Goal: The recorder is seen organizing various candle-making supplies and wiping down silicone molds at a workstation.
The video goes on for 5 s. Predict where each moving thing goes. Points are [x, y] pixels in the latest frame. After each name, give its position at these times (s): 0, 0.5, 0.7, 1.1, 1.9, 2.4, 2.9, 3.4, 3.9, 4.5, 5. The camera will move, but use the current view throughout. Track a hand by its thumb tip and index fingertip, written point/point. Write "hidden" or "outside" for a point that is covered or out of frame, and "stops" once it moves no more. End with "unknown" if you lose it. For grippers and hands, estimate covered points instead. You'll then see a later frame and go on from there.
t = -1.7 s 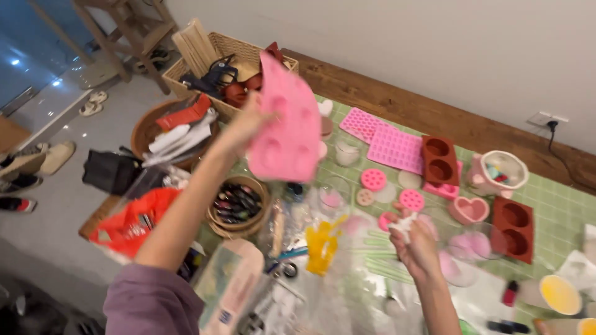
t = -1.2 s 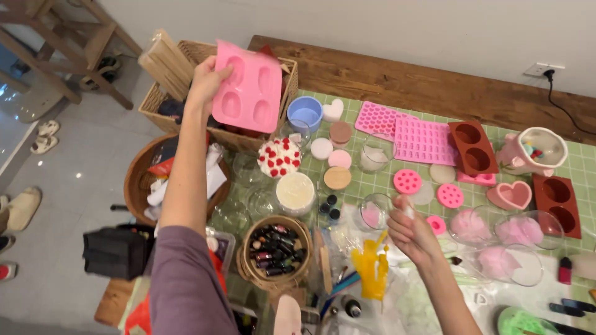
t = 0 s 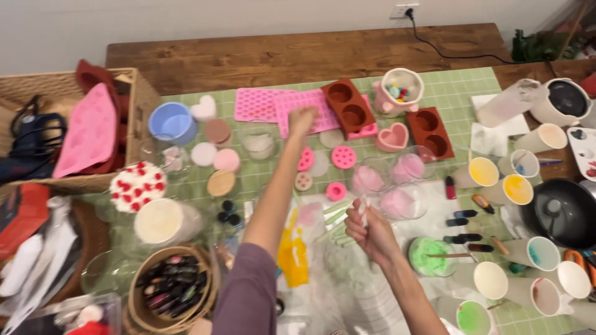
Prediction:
crumpled white wipe: [363, 212] [388, 224] [393, 220] [390, 210] [387, 191] [364, 189] [328, 197] [332, 190] [380, 136] [372, 159] [330, 181]
pair of flat pink silicone sheet molds: [291, 110] [291, 110] [291, 110] [302, 117] [272, 122] [263, 83] [143, 79] [77, 154] [91, 153] stops
round blue silicone mold: [172, 124] [172, 124] [172, 124] [172, 124] [172, 124] [172, 124] [172, 124] [172, 124] [172, 124] [168, 122] [32, 121]
left hand: [315, 110]/[318, 108] [344, 118]/[333, 123] [344, 116]/[337, 118] [300, 123]/[273, 118] [254, 118]/[243, 115] [263, 73]/[257, 79] [115, 57]/[115, 52] [76, 168]/[74, 169] [146, 110]/[139, 110] [159, 114]/[160, 113] [16, 105]/[31, 97]
right hand: [361, 205]/[356, 208] [389, 240]/[381, 222] [388, 233]/[382, 220] [388, 220]/[381, 207] [385, 199]/[379, 187] [361, 199]/[355, 186] [329, 203]/[320, 195] [333, 192]/[324, 189] [383, 131]/[372, 128] [375, 151]/[367, 146] [333, 170]/[322, 165]

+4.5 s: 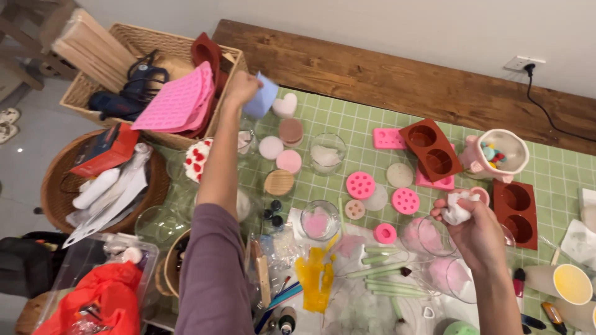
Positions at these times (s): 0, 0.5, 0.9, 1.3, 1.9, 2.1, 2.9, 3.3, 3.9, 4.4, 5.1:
crumpled white wipe: [457, 207] [403, 212] [376, 226] [414, 289] outside outside hidden hidden [579, 320] outside outside
round blue silicone mold: [260, 96] [168, 61] [273, 124] [419, 242] outside outside [578, 245] [478, 196] [482, 190] stops
pink heart-shaped silicone mold: [479, 196] [479, 196] [479, 196] [479, 196] [479, 196] [479, 196] [489, 191] [483, 196] [517, 277] outside outside
left hand: [255, 87]/[256, 86] [162, 43]/[175, 41] [268, 139]/[285, 131] [369, 298]/[387, 288] [477, 232]/[487, 224] [469, 202]/[475, 203] [471, 193]/[472, 193] [457, 196]/[460, 184] [501, 280]/[494, 277] outside outside
right hand: [466, 201]/[457, 192] [411, 202]/[401, 193] [389, 200]/[378, 213] [442, 256]/[406, 254] outside outside [580, 269]/[584, 264] [500, 186]/[508, 183] [564, 327]/[573, 307] outside outside

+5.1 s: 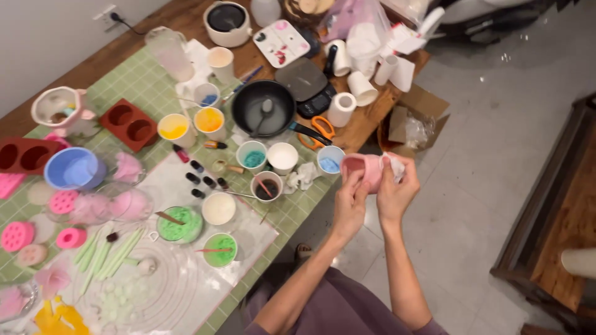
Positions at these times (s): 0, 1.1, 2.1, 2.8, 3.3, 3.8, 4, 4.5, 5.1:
crumpled white wipe: [396, 168] [365, 152] [381, 158] [387, 162] [376, 163] [378, 163] [365, 172] [367, 174] [395, 160]
pink heart-shaped silicone mold: [363, 173] [348, 137] [368, 146] [360, 145] [367, 146] [351, 157] [351, 157] [354, 155] [367, 175]
left hand: [364, 180]/[366, 170] [348, 150]/[349, 141] [363, 159]/[361, 141] [343, 149]/[347, 138] [360, 158]/[363, 155] [331, 154]/[339, 153] [344, 161]/[349, 161] [338, 157]/[344, 155] [358, 174]/[350, 162]
right hand: [389, 158]/[390, 157] [358, 145]/[362, 145] [380, 157]/[381, 151] [386, 162]/[388, 155] [377, 163]/[375, 151] [379, 161]/[381, 146] [355, 172]/[353, 157] [360, 173]/[372, 162] [389, 157]/[396, 155]

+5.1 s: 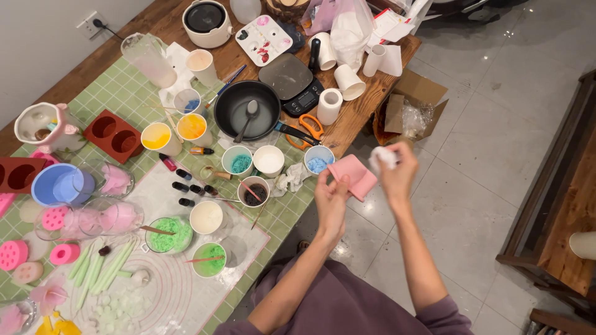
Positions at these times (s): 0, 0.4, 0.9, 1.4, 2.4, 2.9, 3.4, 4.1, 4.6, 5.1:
crumpled white wipe: [383, 159] [353, 189] [368, 177] [362, 182] [383, 169] [389, 167] [391, 170] [364, 182] [361, 184] [384, 164]
pink heart-shaped silicone mold: [353, 177] [347, 161] [345, 161] [349, 169] [338, 164] [347, 167] [353, 172] [353, 166] [357, 170] [369, 179]
left hand: [344, 176]/[336, 163] [340, 161]/[346, 158] [336, 160]/[342, 155] [342, 166]/[345, 161] [327, 158]/[331, 149] [343, 163]/[347, 149] [340, 158]/[353, 155] [342, 157]/[355, 155] [349, 161]/[358, 160] [362, 164]/[374, 166]
right hand: [377, 156]/[384, 153] [360, 184]/[351, 169] [374, 173]/[378, 164] [377, 188]/[361, 174] [379, 165]/[380, 164] [388, 165]/[388, 159] [394, 166]/[395, 164] [378, 187]/[372, 173] [387, 172]/[387, 166] [377, 172]/[376, 169]

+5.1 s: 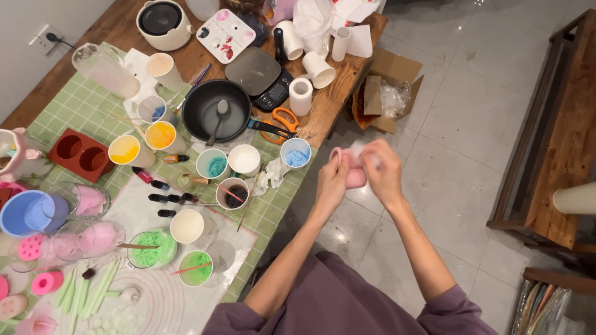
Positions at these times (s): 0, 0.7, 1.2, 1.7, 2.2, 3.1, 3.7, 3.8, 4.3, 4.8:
crumpled white wipe: [361, 153] [378, 154] [353, 170] [388, 148] [353, 163] [349, 154] [359, 158] [359, 159] [333, 177] [359, 171]
pink heart-shaped silicone mold: [350, 169] [349, 159] [344, 158] [340, 149] [334, 167] [333, 177] [334, 172] [337, 170] [334, 163] [338, 173]
left hand: [340, 155]/[354, 155] [349, 160]/[357, 151] [329, 158]/[347, 162] [328, 153]/[339, 137] [341, 186]/[344, 181] [338, 193]/[342, 187] [342, 195]/[343, 179] [343, 195]/[341, 175] [338, 185]/[337, 162] [331, 193]/[338, 173]
right hand: [356, 162]/[354, 160] [378, 151]/[378, 148] [354, 178]/[354, 171] [392, 157]/[388, 142] [343, 158]/[342, 156] [352, 153]/[351, 150] [360, 155]/[350, 145] [361, 157]/[352, 144] [345, 180]/[345, 177] [349, 163]/[352, 160]

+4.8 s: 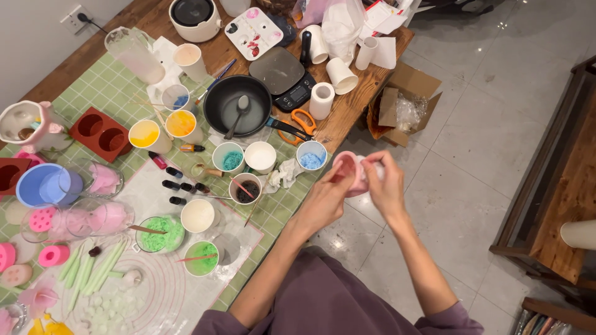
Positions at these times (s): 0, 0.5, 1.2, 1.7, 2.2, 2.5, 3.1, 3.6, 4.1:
crumpled white wipe: [372, 174] [367, 173] [395, 153] [348, 165] [383, 133] [318, 170] [352, 138] [326, 149] [358, 169]
pink heart-shaped silicone mold: [351, 173] [351, 163] [334, 160] [333, 158] [318, 159] [331, 149] [338, 163] [330, 170] [319, 151]
left hand: [342, 192]/[352, 173] [346, 183]/[353, 181] [332, 177]/[344, 167] [331, 180]/[336, 171] [314, 173]/[319, 171] [326, 171]/[328, 151] [332, 172]/[338, 153] [320, 162]/[335, 166] [302, 142]/[320, 145]
right hand: [362, 165]/[366, 162] [357, 172]/[363, 150] [400, 137]/[385, 140] [344, 171]/[339, 162] [382, 130]/[381, 125] [339, 169]/[332, 162] [355, 134]/[356, 126] [332, 163]/[330, 151] [356, 178]/[349, 175]

